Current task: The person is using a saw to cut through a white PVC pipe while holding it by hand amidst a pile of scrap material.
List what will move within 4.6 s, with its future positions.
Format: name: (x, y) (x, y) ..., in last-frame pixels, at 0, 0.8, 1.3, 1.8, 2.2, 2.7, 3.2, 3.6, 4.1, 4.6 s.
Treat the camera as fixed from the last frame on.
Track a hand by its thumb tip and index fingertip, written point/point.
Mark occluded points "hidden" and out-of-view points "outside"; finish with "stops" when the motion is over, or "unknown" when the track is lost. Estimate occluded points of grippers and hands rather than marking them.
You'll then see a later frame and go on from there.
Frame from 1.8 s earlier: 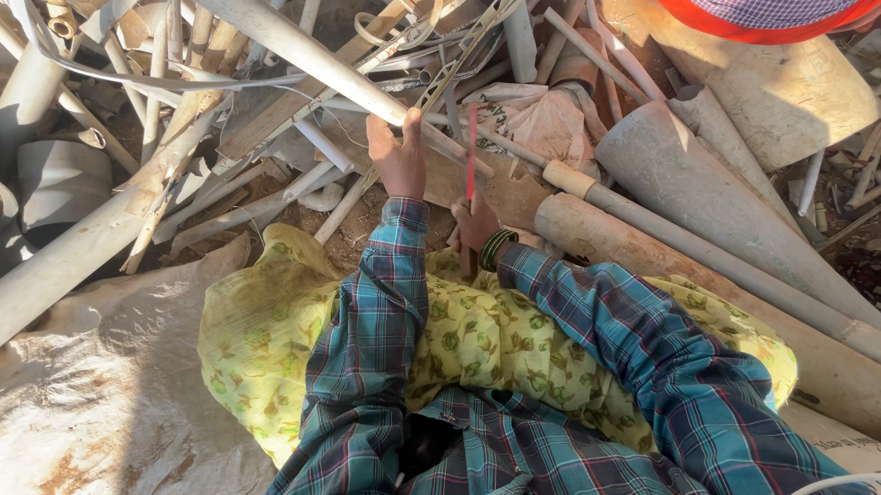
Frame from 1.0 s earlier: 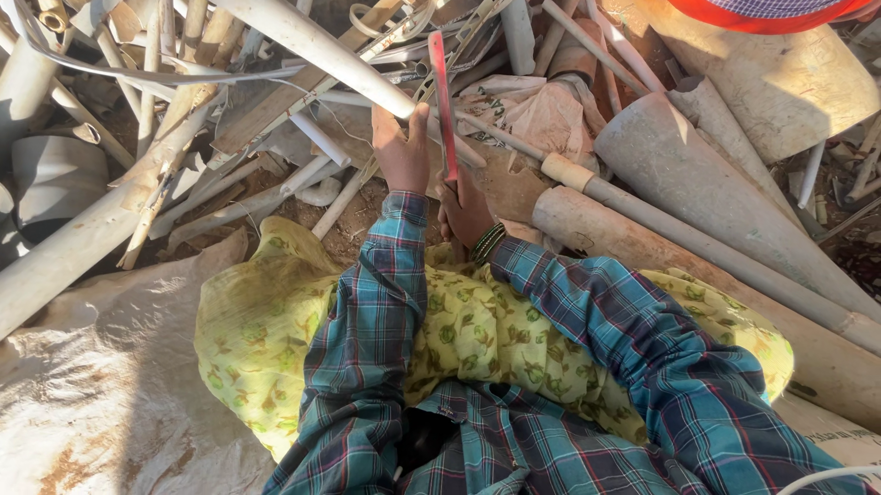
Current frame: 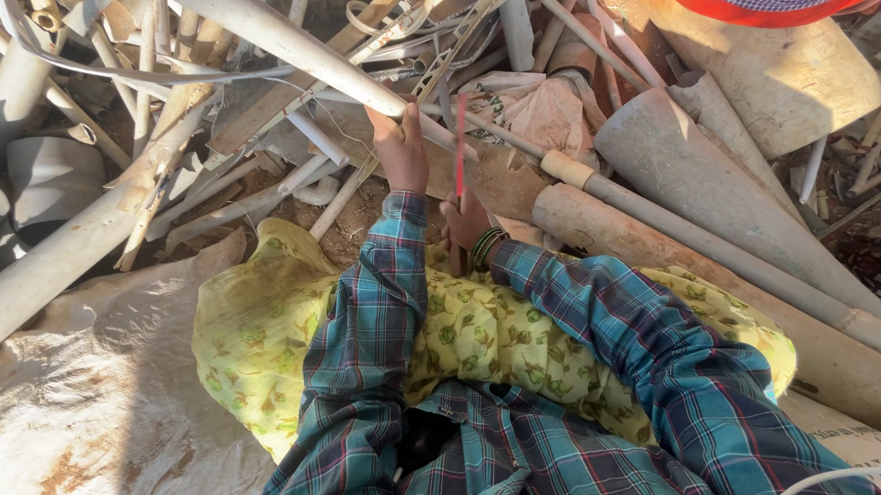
long white PVC pipe: (311, 56) (310, 61) (317, 65) (299, 62) (305, 59) (305, 59) (309, 55) (259, 69) (284, 56) (296, 55)
red saw blade: (460, 147) (423, 108) (471, 149) (469, 159) (460, 143) (442, 123) (482, 179) (478, 167) (420, 112) (470, 153)

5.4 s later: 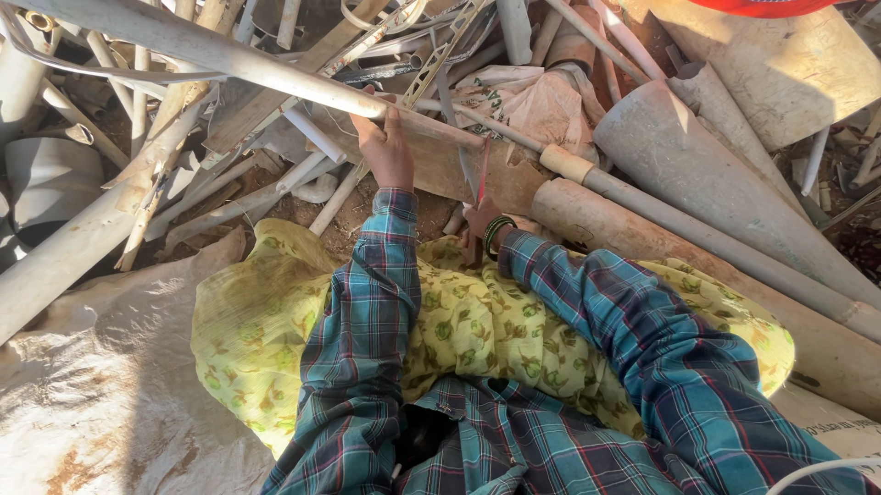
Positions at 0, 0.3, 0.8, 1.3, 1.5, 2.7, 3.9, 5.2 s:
long white PVC pipe: (262, 70) (261, 69) (269, 71) (269, 71) (275, 71) (247, 229) (262, 192) (283, 161)
red saw blade: (483, 173) (461, 144) (440, 125) (454, 131) (455, 130) (423, 154) (523, 159) (446, 137)
left hand: (394, 107)/(368, 89) (394, 106)/(368, 88) (408, 99)/(387, 91) (400, 104)/(386, 93) (404, 103)/(390, 98) (405, 178)/(398, 164) (439, 178)/(408, 156) (423, 154)/(407, 153)
right hand: (453, 204)/(465, 195) (447, 210)/(456, 201) (441, 206)/(450, 194) (445, 202)/(457, 190) (448, 200)/(462, 189) (467, 198)/(472, 188) (498, 203)/(502, 199) (479, 201)/(485, 192)

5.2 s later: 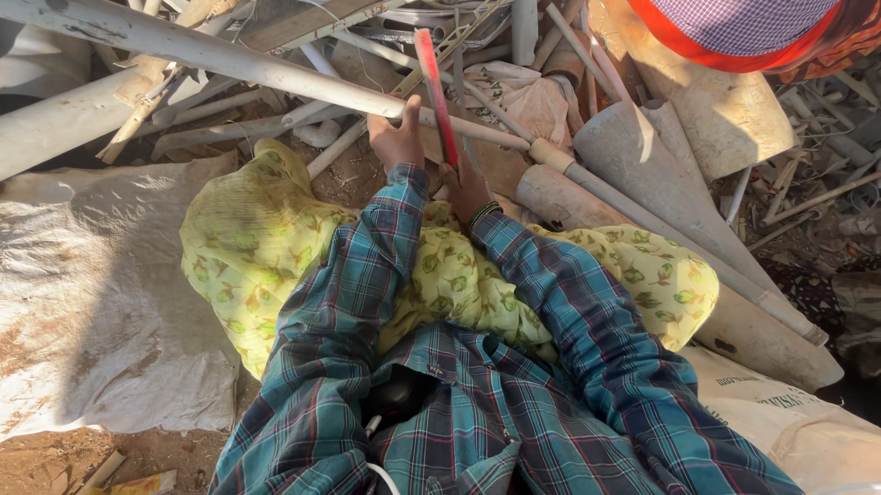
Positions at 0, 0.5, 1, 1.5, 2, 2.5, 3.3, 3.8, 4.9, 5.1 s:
long white PVC pipe: (275, 74) (269, 87) (275, 95) (278, 95) (290, 84) (312, 83) (303, 91) (330, 88) (327, 89) (305, 91)
red saw blade: (438, 100) (492, 132) (428, 118) (487, 126) (467, 121) (453, 109) (495, 130) (453, 100) (464, 92) (492, 111)
left hand: (417, 107)/(400, 104) (423, 107)/(408, 109) (420, 116)/(406, 107) (421, 116)/(405, 112) (423, 114)/(405, 106) (422, 112)/(401, 109) (427, 108)/(408, 114) (433, 115)/(413, 110) stops
right hand: (456, 167)/(461, 163) (466, 170)/(471, 177) (458, 173)/(461, 168) (472, 175)/(479, 173) (460, 176)/(465, 177) (456, 173)/(463, 167) (468, 175)/(474, 178) (463, 168)/(471, 160) (473, 152)/(470, 171) (478, 146)/(473, 162)

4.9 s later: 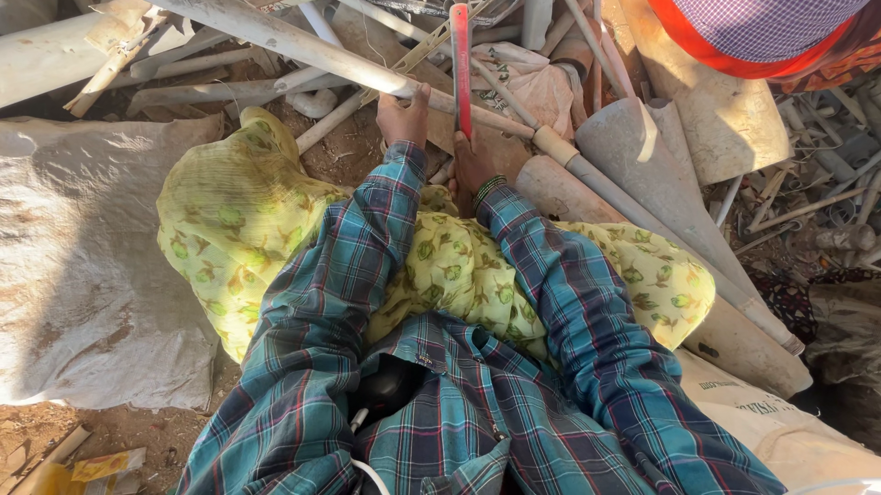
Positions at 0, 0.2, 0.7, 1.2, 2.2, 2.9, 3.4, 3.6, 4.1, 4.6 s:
long white PVC pipe: (317, 52) (292, 52) (301, 49) (314, 54) (289, 62) (288, 64) (297, 62) (277, 59) (270, 58) (267, 61)
red saw blade: (463, 73) (490, 97) (461, 78) (474, 81) (446, 86) (447, 89) (471, 94) (469, 93) (448, 92) (496, 113)
left hand: (425, 92)/(411, 89) (427, 93)/(413, 85) (435, 97)/(425, 86) (433, 103)/(424, 91) (428, 96)/(412, 95) (428, 98)/(415, 91) (428, 102)/(416, 93) (429, 99)/(418, 90) (411, 91)/(392, 87) (422, 98)/(403, 87)
right hand: (466, 138)/(461, 157) (473, 132)/(465, 149) (473, 130)/(475, 128) (475, 141)/(483, 129) (466, 145)/(483, 120) (466, 145)/(478, 125) (472, 148)/(484, 134) (472, 145)/(485, 126) (464, 153)/(478, 134) (472, 153)/(488, 140)

